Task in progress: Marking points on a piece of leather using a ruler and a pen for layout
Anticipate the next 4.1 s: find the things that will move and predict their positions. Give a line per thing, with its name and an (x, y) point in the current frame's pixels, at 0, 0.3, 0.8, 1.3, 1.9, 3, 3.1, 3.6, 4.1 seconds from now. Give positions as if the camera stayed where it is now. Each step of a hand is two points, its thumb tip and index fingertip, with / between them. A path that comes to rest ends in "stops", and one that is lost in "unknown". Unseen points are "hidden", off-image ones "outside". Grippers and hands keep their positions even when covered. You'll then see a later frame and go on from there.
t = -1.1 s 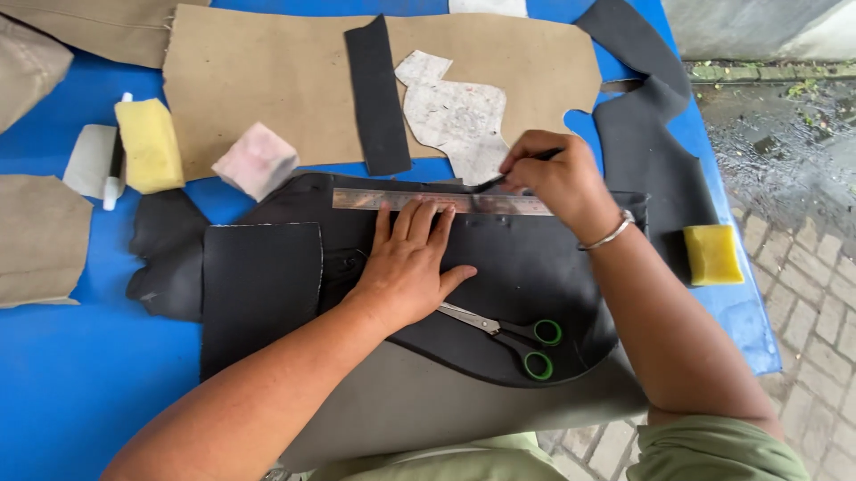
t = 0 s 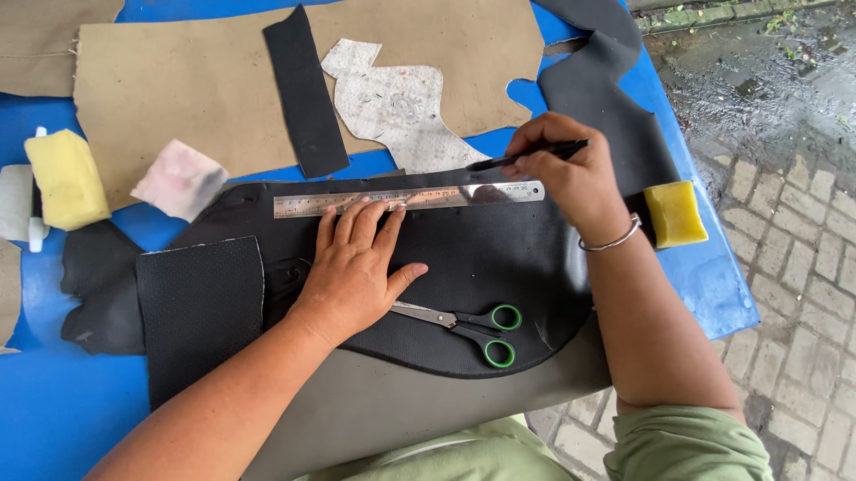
black pen: (528, 155) (520, 164) (533, 159) (564, 155) (383, 161) (498, 156) (504, 157) (522, 153) (339, 169)
right hand: (520, 165)/(511, 156) (510, 167)/(500, 161) (523, 166)/(517, 160) (563, 155)/(559, 155) (368, 177)/(361, 163) (496, 162)/(480, 160) (501, 161)/(485, 159) (524, 152)/(516, 154) (327, 182)/(317, 176)

